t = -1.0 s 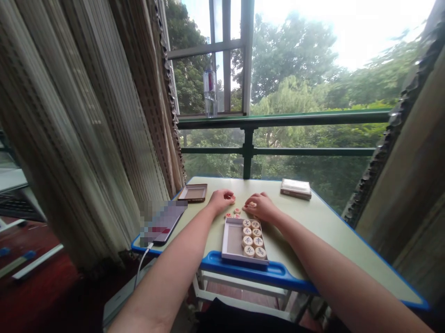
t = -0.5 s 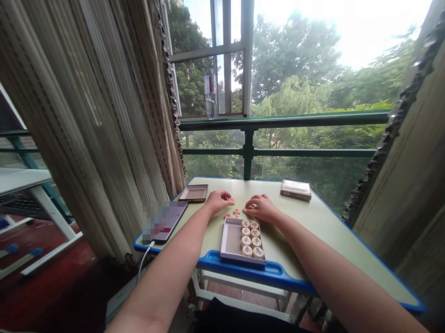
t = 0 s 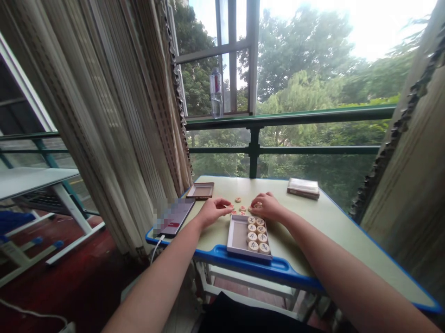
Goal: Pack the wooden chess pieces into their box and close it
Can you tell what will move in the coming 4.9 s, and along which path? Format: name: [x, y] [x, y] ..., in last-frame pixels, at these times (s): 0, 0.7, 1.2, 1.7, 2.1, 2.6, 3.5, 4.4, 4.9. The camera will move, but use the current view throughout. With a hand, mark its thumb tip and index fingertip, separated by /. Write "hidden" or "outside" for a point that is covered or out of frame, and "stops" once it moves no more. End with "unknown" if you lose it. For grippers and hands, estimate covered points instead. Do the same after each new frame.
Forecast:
round wooden chess piece with red character: [232, 210] [234, 216] [235, 219] stops
round wooden chess piece with red character: hidden hidden hidden [256, 205] [258, 202] [258, 202] [235, 225] [234, 230] [235, 228]
left hand: [234, 211]/[232, 205] [237, 220]/[236, 213] [238, 223]/[239, 216] [239, 224]/[237, 216] [237, 222]/[238, 218] [239, 222]/[238, 219] [233, 216]/[236, 214] stops
right hand: [249, 209]/[252, 208] [250, 209]/[252, 207] [249, 209]/[251, 208] [249, 210]/[252, 208] [248, 206]/[252, 205] [247, 206]/[251, 205] [238, 230]/[235, 225] [236, 231]/[232, 226] [239, 220]/[238, 217]

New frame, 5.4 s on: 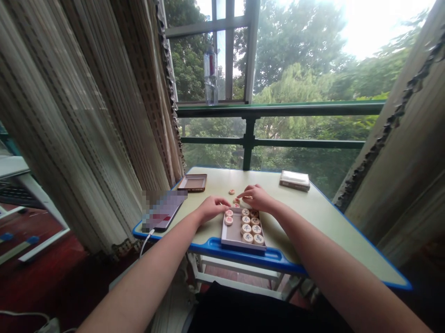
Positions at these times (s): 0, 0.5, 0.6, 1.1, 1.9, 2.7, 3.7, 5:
round wooden chess piece with red character: hidden hidden hidden hidden [231, 193] [236, 192] [228, 209] [228, 211]
left hand: [229, 208]/[231, 207] [225, 199]/[229, 199] [226, 194]/[230, 194] [231, 197]/[233, 197] [233, 194]/[233, 195] [236, 194]/[235, 190] [227, 210]/[230, 207] [221, 208]/[229, 208]
right hand: [244, 198]/[238, 198] [241, 199]/[242, 198] [241, 199]/[243, 197] [242, 200]/[244, 199] [241, 195]/[246, 195] [236, 195]/[238, 193] [228, 212]/[231, 209] [228, 214]/[230, 210]

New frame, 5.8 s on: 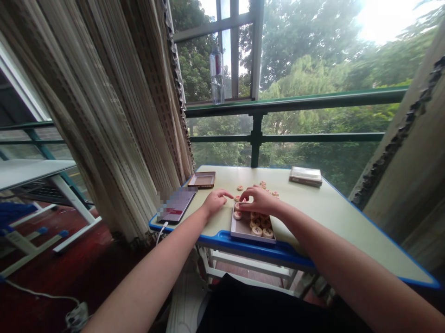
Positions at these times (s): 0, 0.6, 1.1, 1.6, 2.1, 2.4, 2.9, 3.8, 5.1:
left hand: [224, 201]/[234, 198] [242, 196]/[241, 194] [244, 183]/[247, 184] [250, 186]/[254, 187] [248, 188]/[254, 188] [248, 191]/[251, 192] [238, 190]/[246, 186] [229, 195]/[236, 189] [239, 186]/[239, 183]
right hand: [240, 205]/[241, 202] [274, 193]/[271, 190] [265, 192]/[264, 195] [264, 183]/[260, 182] [259, 190]/[254, 189] [263, 189]/[259, 188] [256, 192]/[251, 193] [255, 193]/[252, 192] [248, 187]/[248, 185]

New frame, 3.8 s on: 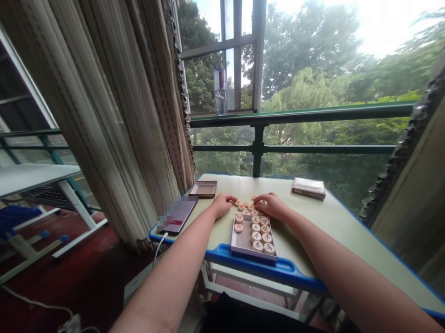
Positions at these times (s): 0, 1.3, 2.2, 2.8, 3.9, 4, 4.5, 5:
round wooden chess piece with red character: hidden [237, 198] [242, 192] [237, 212] [237, 221] [239, 217] [242, 212] [256, 198]
left hand: [230, 205]/[237, 199] [240, 196]/[240, 193] [240, 193]/[240, 189] [234, 215]/[232, 208] [236, 220]/[237, 216] [238, 222]/[239, 216] [238, 219]/[237, 212] [229, 208]/[232, 199]
right hand: [256, 204]/[253, 202] [249, 197]/[249, 196] [251, 196]/[248, 192] [249, 216]/[246, 209] [239, 224]/[240, 221] [239, 221]/[241, 219] [243, 218]/[241, 211] [256, 199]/[255, 198]

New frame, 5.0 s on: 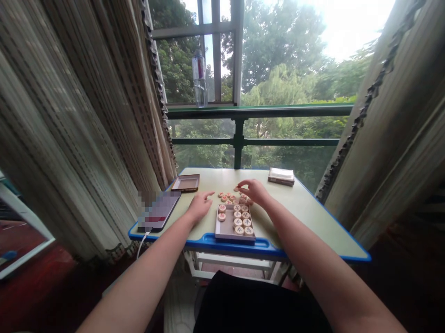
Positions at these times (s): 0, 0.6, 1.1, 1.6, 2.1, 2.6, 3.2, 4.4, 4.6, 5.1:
left hand: [212, 200]/[214, 191] [232, 192]/[234, 193] [227, 193]/[231, 192] [229, 192]/[229, 192] [230, 192]/[229, 193] [228, 192]/[227, 193] [227, 199]/[228, 198] [234, 203]/[234, 197] [234, 200]/[234, 196] [230, 196]/[232, 196]
right hand: [237, 189]/[236, 189] [238, 191]/[235, 190] [244, 189]/[241, 189] [245, 191]/[244, 191] [245, 196]/[242, 195] [243, 194]/[244, 193] [244, 202]/[241, 200] [247, 201]/[248, 199] [245, 200]/[247, 198] [240, 202]/[240, 198]

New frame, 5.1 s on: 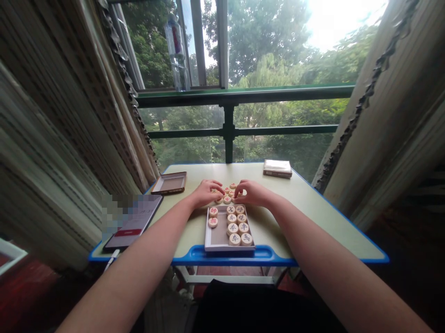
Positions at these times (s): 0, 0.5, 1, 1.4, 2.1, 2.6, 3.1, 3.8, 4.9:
round wooden chess piece with red character: hidden hidden hidden hidden hidden hidden hidden [220, 195] [210, 207]
left hand: [222, 194]/[225, 194] [227, 197]/[226, 194] [227, 200]/[228, 198] [229, 198]/[223, 198] [213, 191]/[217, 186] [212, 190]/[219, 185] [212, 190]/[217, 186] [218, 198]/[220, 194] [208, 214]/[209, 201]
right hand: [235, 201]/[234, 196] [238, 193]/[237, 189] [241, 191]/[242, 191] [241, 191]/[240, 190] [243, 191]/[241, 189] [241, 192]/[241, 192] [234, 190]/[229, 189] [238, 185]/[231, 186] [212, 210]/[212, 206]

